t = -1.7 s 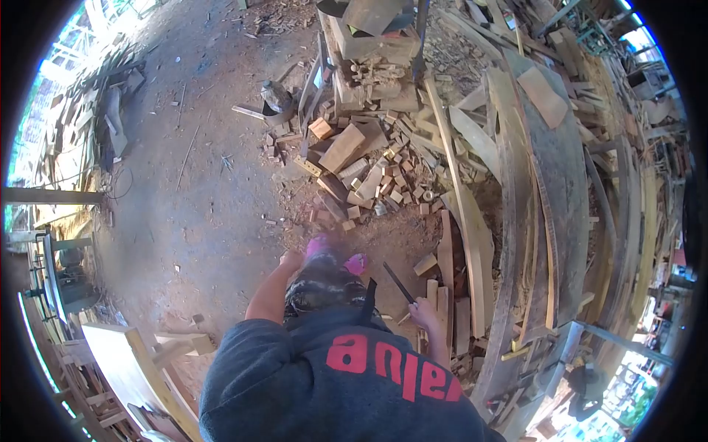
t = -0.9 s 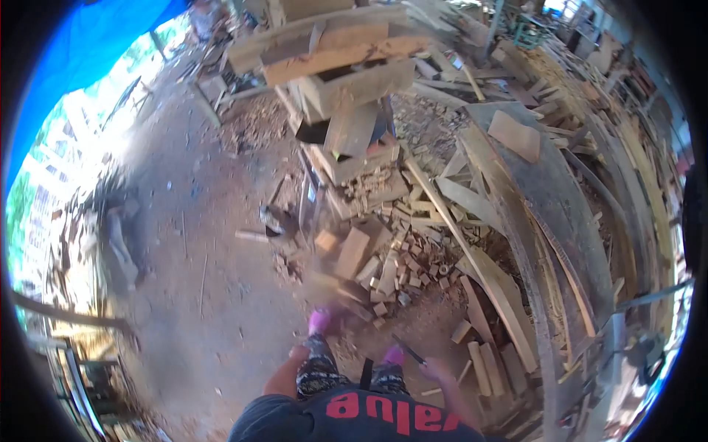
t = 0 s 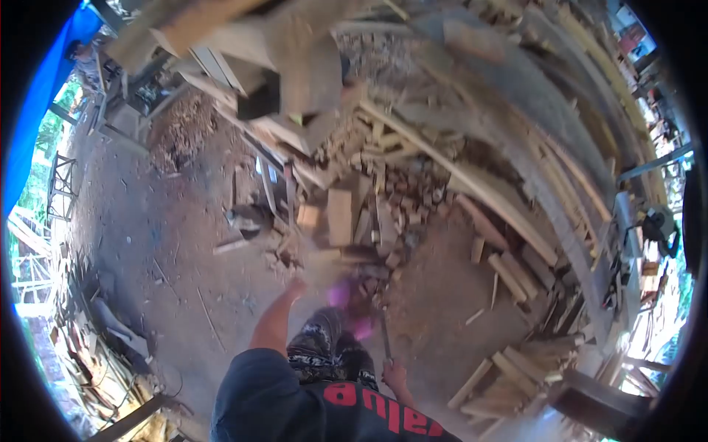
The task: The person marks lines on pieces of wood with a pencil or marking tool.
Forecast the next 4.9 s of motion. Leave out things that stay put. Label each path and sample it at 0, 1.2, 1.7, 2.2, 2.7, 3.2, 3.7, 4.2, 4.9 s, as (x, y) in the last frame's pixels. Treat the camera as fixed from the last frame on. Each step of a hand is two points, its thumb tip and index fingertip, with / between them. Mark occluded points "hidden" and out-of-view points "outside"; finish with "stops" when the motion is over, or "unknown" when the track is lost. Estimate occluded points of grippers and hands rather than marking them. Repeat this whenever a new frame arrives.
narrow-bladed hand saw: (386, 337) (370, 345) (403, 367) (430, 395) (487, 332) (578, 282) (606, 259) (613, 238) (597, 333)
short pale wood piece with angled end: hidden (317, 252) (385, 311) (435, 339) (451, 264) (577, 197) (598, 187) (602, 188) (604, 287)
left hand: (306, 284)/(305, 285) (319, 269)/(322, 271) (358, 341)/(370, 334) (417, 357)/(416, 362) (448, 275)/(444, 280) (570, 218)/(574, 196) (596, 195)/(599, 177) (600, 191)/(604, 176) (608, 280)/(612, 271)
right hand: (384, 363)/(387, 364) (354, 368)/(351, 373) (386, 390)/(388, 390) (415, 407)/(414, 407) (476, 351)/(475, 351) (564, 306)/(566, 308) (601, 273)/(603, 274) (607, 258)/(605, 261) (587, 332)/(583, 334)

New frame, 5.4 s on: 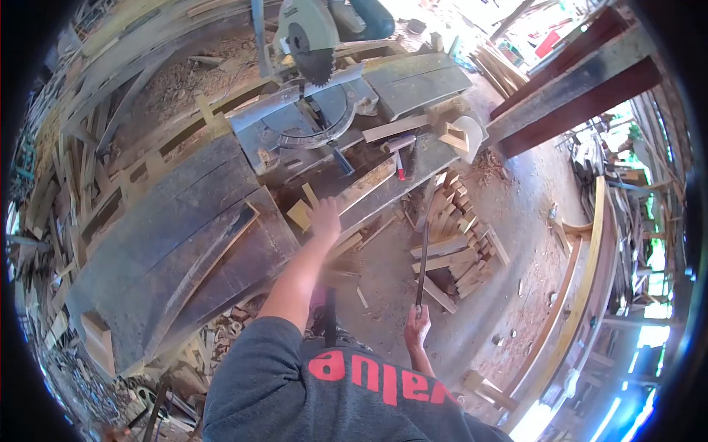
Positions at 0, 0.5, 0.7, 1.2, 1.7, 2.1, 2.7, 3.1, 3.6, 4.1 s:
narrow-bladed hand saw: (423, 265) (382, 250) (350, 241) (212, 293) (209, 298) (206, 289) (212, 293) (209, 285) (204, 285) (201, 279)
left hand: (333, 213)/(331, 199) (329, 237)/(322, 221) (278, 261)/(266, 246) (177, 271)/(178, 275) stops
right hand: (413, 307)/(414, 311) (385, 293)/(387, 296) (360, 289)/(361, 292) (231, 315)/(236, 309) (224, 319)/(232, 317) (221, 315)/(228, 312) (228, 321)/(232, 317) (223, 313)/(229, 308) (216, 305)/(221, 304) (214, 302)/(219, 300)

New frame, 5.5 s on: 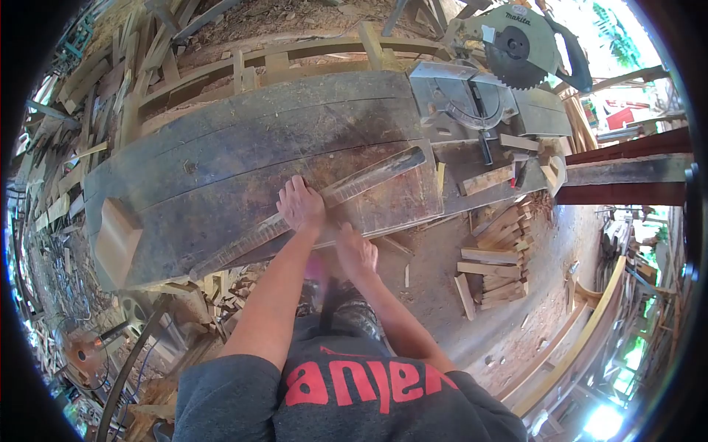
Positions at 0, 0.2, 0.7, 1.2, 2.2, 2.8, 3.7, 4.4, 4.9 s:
narrow-bladed hand saw: (332, 204) (338, 222) (330, 204) (330, 208) (323, 193) (322, 192) (335, 218) (334, 213) (332, 209)
right hand: (341, 241)/(347, 233) (351, 249)/(356, 250) (341, 240)/(346, 236) (340, 239)/(346, 236) (335, 221)/(341, 222) (341, 233)/(346, 231) (354, 250)/(357, 247) (349, 244)/(353, 239) (348, 241)/(352, 237)

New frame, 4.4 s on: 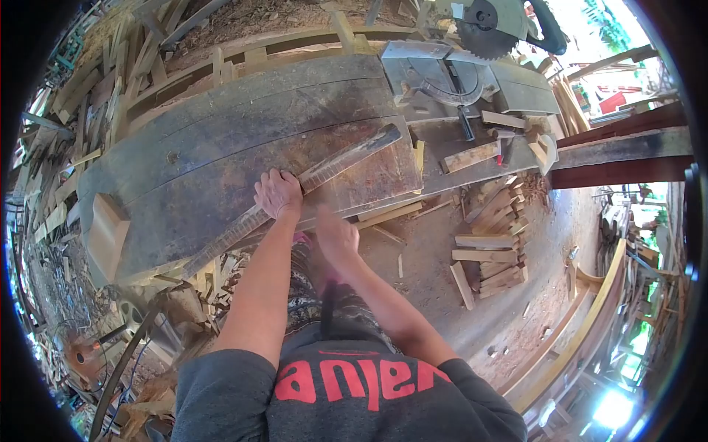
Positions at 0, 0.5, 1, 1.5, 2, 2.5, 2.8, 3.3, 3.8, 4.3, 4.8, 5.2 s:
narrow-bladed hand saw: (306, 190) (304, 186) (309, 194) (299, 175) (303, 181) (311, 199) (311, 198) (306, 191) (297, 176) (311, 200) (303, 188) (298, 179)

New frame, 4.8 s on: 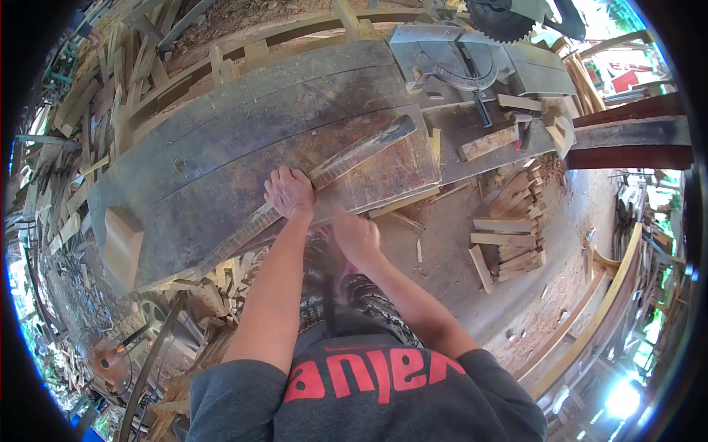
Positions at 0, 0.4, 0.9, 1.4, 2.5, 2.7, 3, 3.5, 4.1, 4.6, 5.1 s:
right hand: (341, 219)/(342, 216) (335, 211)/(337, 209) (337, 215)/(340, 212) (346, 228)/(351, 225) (344, 231)/(349, 230) (348, 236)/(352, 234) (349, 242)/(356, 239) (340, 230)/(347, 228) (358, 247)/(362, 242) (343, 230)/(348, 228) (342, 232)/(347, 228)

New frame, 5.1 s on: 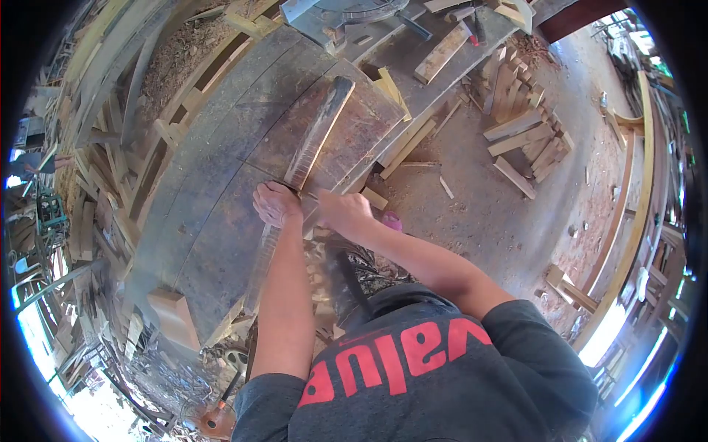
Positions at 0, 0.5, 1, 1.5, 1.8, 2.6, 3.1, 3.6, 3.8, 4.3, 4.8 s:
narrow-bladed hand saw: (283, 182) (304, 191) (295, 189) (283, 182) (288, 185) (282, 182) (288, 185) (300, 190) (283, 182) (301, 192) (368, 230)
right hand: (332, 212)/(335, 206) (355, 221)/(358, 215) (345, 213)/(346, 209) (331, 208)/(334, 204) (332, 212)/(342, 206) (333, 211)/(336, 205) (335, 216)/(339, 210) (344, 219)/(351, 215) (325, 210)/(334, 205) (358, 219)/(361, 214) (398, 254)/(405, 248)

